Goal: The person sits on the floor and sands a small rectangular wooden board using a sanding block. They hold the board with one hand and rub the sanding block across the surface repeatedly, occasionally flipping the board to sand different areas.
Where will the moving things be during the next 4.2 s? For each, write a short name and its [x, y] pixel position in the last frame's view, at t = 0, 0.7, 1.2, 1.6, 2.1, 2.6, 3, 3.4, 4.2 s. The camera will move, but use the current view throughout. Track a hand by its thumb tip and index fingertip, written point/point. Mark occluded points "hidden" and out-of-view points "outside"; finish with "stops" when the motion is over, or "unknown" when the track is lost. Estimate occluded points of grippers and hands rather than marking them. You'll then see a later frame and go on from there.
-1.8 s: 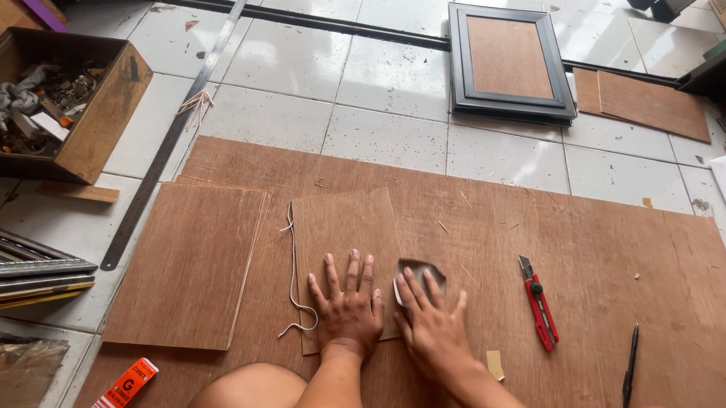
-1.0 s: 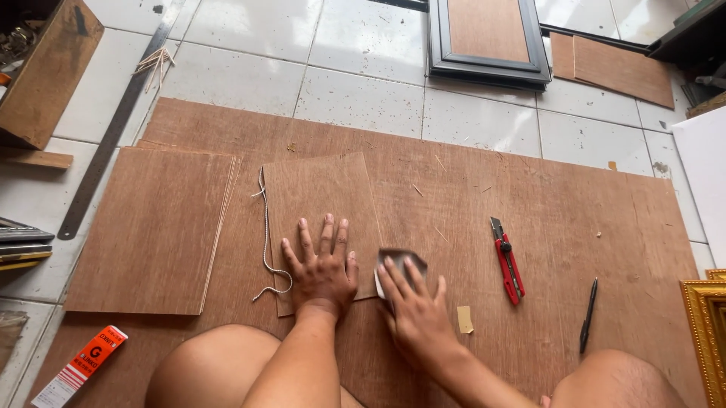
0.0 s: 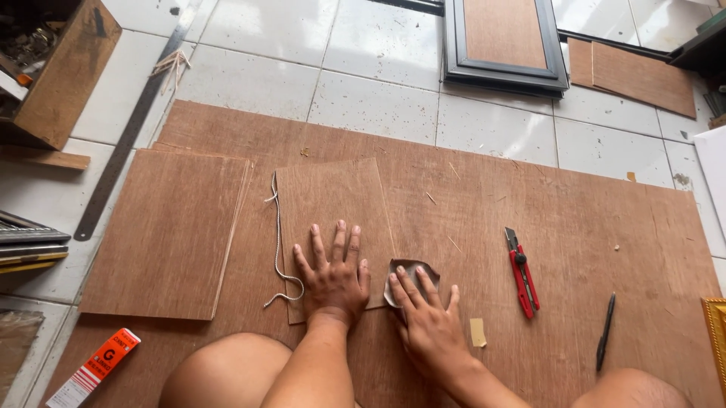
folded piece of sandpaper: [411, 283] [415, 261] [389, 160] [415, 272] [394, 176] [403, 224] [399, 198] [415, 273] [418, 277]
right hand: [394, 314]/[390, 277] [389, 291]/[397, 253] [363, 173]/[373, 148] [393, 306]/[397, 266] [376, 202]/[378, 168] [384, 245]/[388, 216] [381, 223]/[383, 190] [399, 302]/[397, 267] [393, 286]/[393, 252]

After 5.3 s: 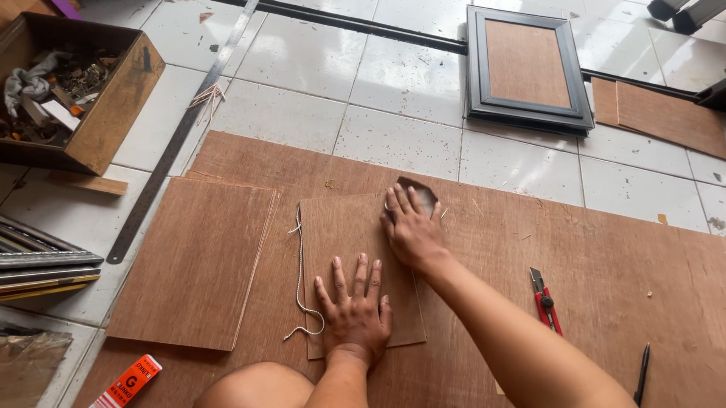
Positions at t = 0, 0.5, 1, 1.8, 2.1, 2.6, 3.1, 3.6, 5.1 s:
small rectangular plywood board: [360, 273] [358, 271] [360, 273] [357, 272] [383, 268] [345, 305] stops
folded piece of sandpaper: [413, 201] [432, 295] [412, 213] [425, 275] [450, 375] [554, 368] [555, 360] [455, 334] [430, 271]
white string: [301, 281] [301, 281] [301, 281] [301, 281] [309, 254] [301, 253] [345, 233] stops
left hand: [387, 300]/[378, 261] [388, 299]/[378, 260] [389, 301]/[379, 262] [387, 302]/[379, 263] [401, 312]/[404, 276] [379, 299]/[362, 276] [390, 308]/[368, 296] [397, 313]/[381, 271] [393, 313]/[380, 273]
right hand: [382, 213]/[389, 188] [402, 325]/[411, 286] [386, 231]/[392, 204] [399, 304]/[401, 267] outside/[423, 380] [561, 363]/[540, 365] [548, 376]/[523, 368] [421, 360]/[428, 317] [402, 298]/[407, 262]

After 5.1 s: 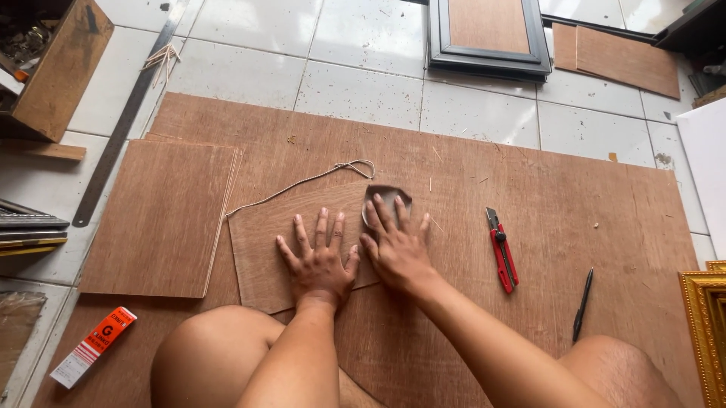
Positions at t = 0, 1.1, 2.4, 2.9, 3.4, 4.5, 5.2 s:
folded piece of sandpaper: [386, 209] [405, 235] [412, 228] [444, 231] [447, 225] stops
right hand: [361, 236]/[366, 204] [379, 267]/[386, 230] [383, 265]/[393, 227] [404, 256]/[402, 243] [394, 245]/[400, 261] [542, 240]/[528, 225] [527, 254]/[533, 235]

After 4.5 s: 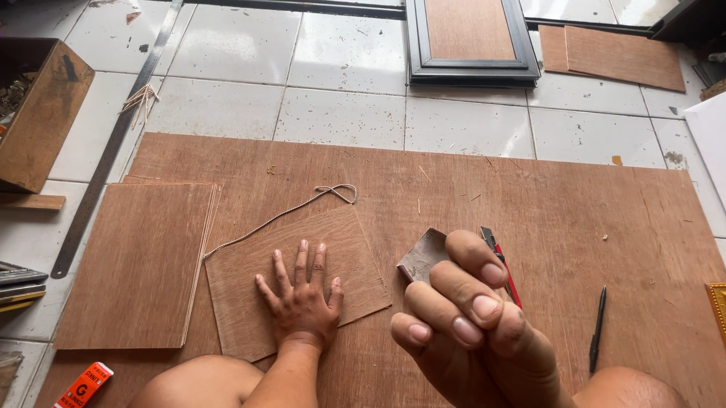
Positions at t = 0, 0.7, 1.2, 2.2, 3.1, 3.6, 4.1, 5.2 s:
folded piece of sandpaper: [428, 260] [428, 260] [428, 260] [383, 244] [359, 196] [358, 202] [372, 240] [389, 258]
right hand: [505, 318]/[498, 284] [485, 340]/[503, 301] [461, 318]/[492, 295] [354, 275]/[355, 235] [323, 226]/[333, 190] [322, 229]/[331, 192] [345, 274]/[343, 233] [352, 300]/[363, 256]

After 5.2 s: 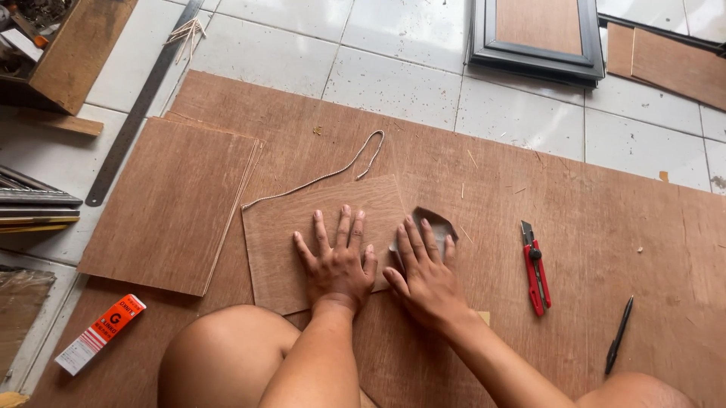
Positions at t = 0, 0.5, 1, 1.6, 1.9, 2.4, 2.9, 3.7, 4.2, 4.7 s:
small rectangular plywood board: [329, 243] [325, 243] [331, 243] [351, 229] [382, 234] [377, 217] stops
folded piece of sandpaper: [425, 236] [409, 187] [412, 187] [462, 270] [540, 290] [479, 250] [466, 261] [475, 230] [479, 197] [478, 184]
white string: [341, 170] [341, 170] [341, 170] [364, 175] [391, 175] [387, 159] stops
left hand: [368, 252]/[361, 212] [368, 254]/[361, 214] [371, 255]/[366, 216] [398, 240]/[390, 204] [426, 274]/[416, 232] [411, 263]/[432, 196] [425, 273]/[427, 191] stops
right hand: [384, 271]/[399, 230] [365, 215]/[382, 179] [369, 210]/[383, 177] [444, 297]/[441, 267] [544, 302]/[532, 300] [445, 273]/[459, 242] [423, 291]/[449, 251] [430, 253]/[455, 221] [436, 212]/[460, 189] [438, 196]/[460, 175]

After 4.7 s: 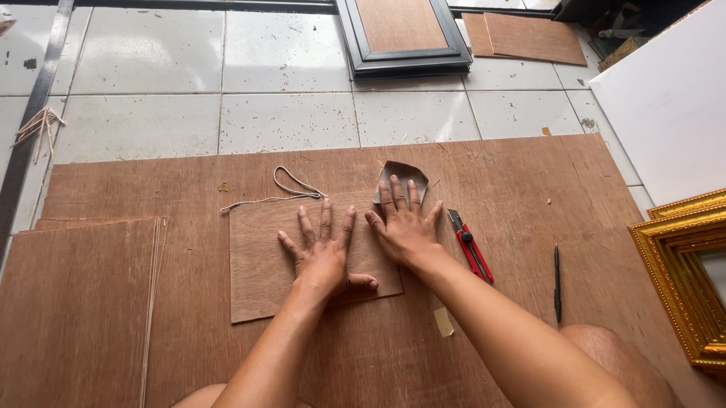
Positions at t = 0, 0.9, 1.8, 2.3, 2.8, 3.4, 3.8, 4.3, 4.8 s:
small rectangular plywood board: [313, 253] [311, 254] [313, 252] [307, 250] [351, 260] [327, 266] [325, 264] [327, 264] [324, 253]
folded piece of sandpaper: [400, 188] [403, 243] [388, 187] [417, 297] [460, 278] [456, 263] [449, 278] [449, 278] [450, 259]
white string: [305, 193] [305, 193] [305, 193] [305, 193] [361, 177] [423, 201] [419, 201] [421, 127] [421, 113]
left hand: [374, 288]/[353, 211] [378, 288]/[352, 207] [375, 283]/[354, 210] [373, 268]/[352, 206] [379, 310]/[390, 228] [367, 289]/[345, 215] [376, 280]/[361, 216] [377, 285]/[359, 220] [378, 283]/[349, 206]
right hand: [366, 212]/[381, 184] [376, 280]/[382, 241] [360, 213]/[370, 185] [413, 331]/[400, 314] [443, 294]/[453, 296] [445, 280]/[443, 271] [425, 244]/[433, 240] [514, 109]/[502, 113] [442, 276]/[458, 282]

